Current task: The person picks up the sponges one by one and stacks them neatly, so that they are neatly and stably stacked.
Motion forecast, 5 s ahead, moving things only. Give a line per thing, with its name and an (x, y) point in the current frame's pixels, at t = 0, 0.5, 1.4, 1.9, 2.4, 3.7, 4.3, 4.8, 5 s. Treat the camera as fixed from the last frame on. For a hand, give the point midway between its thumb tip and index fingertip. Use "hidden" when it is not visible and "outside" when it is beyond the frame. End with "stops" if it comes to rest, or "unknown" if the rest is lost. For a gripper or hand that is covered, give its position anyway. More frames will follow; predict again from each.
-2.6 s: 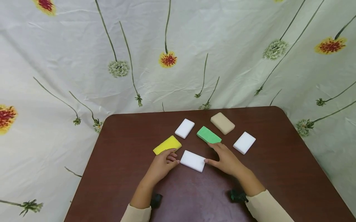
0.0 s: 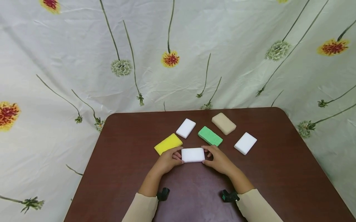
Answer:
right hand: (195, 154) (197, 151) (217, 139) (231, 139) (239, 140) (240, 144) stops

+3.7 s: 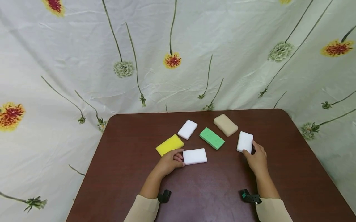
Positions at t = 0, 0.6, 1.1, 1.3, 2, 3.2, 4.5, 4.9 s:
white rectangular sponge: (245, 142) (244, 142) (245, 142) (245, 142) (244, 139) (218, 143) (198, 154) (197, 155)
right hand: (242, 146) (237, 147) (239, 148) (240, 147) (242, 146) (220, 147) (201, 153) (200, 154)

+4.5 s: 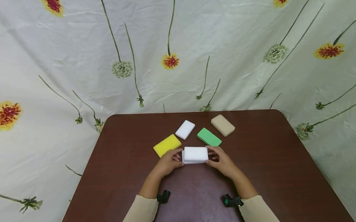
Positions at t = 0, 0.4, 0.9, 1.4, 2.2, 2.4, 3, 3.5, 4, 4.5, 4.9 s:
right hand: (198, 153) (197, 153) (196, 154) (198, 151) (210, 142) (211, 142) (211, 142) (210, 143) (210, 142) (211, 142) (207, 145)

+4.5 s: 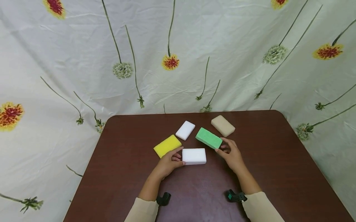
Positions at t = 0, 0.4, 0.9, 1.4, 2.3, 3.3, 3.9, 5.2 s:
green sponge: (209, 138) (205, 141) (199, 148) (195, 152) stops
right hand: (211, 143) (208, 145) (202, 149) (199, 152) (198, 153) (197, 153) (197, 153) (212, 138)

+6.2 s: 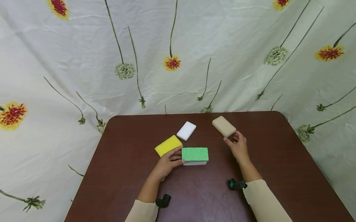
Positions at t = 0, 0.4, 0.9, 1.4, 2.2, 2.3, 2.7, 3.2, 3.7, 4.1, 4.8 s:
beige sponge: (224, 126) (224, 126) (224, 127) (224, 127) (224, 128) (224, 128) (219, 130) (208, 138) (201, 146) (199, 149) (198, 149)
right hand: (223, 134) (224, 132) (224, 130) (224, 130) (225, 131) (225, 132) (221, 133) (212, 140) (203, 145) (201, 148) (200, 147)

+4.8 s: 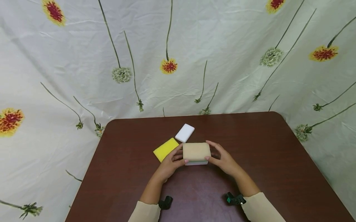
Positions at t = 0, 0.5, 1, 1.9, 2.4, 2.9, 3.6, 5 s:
left hand: (179, 151) (176, 152) (164, 149) (152, 152) (153, 154) (153, 154) (153, 154) (150, 148)

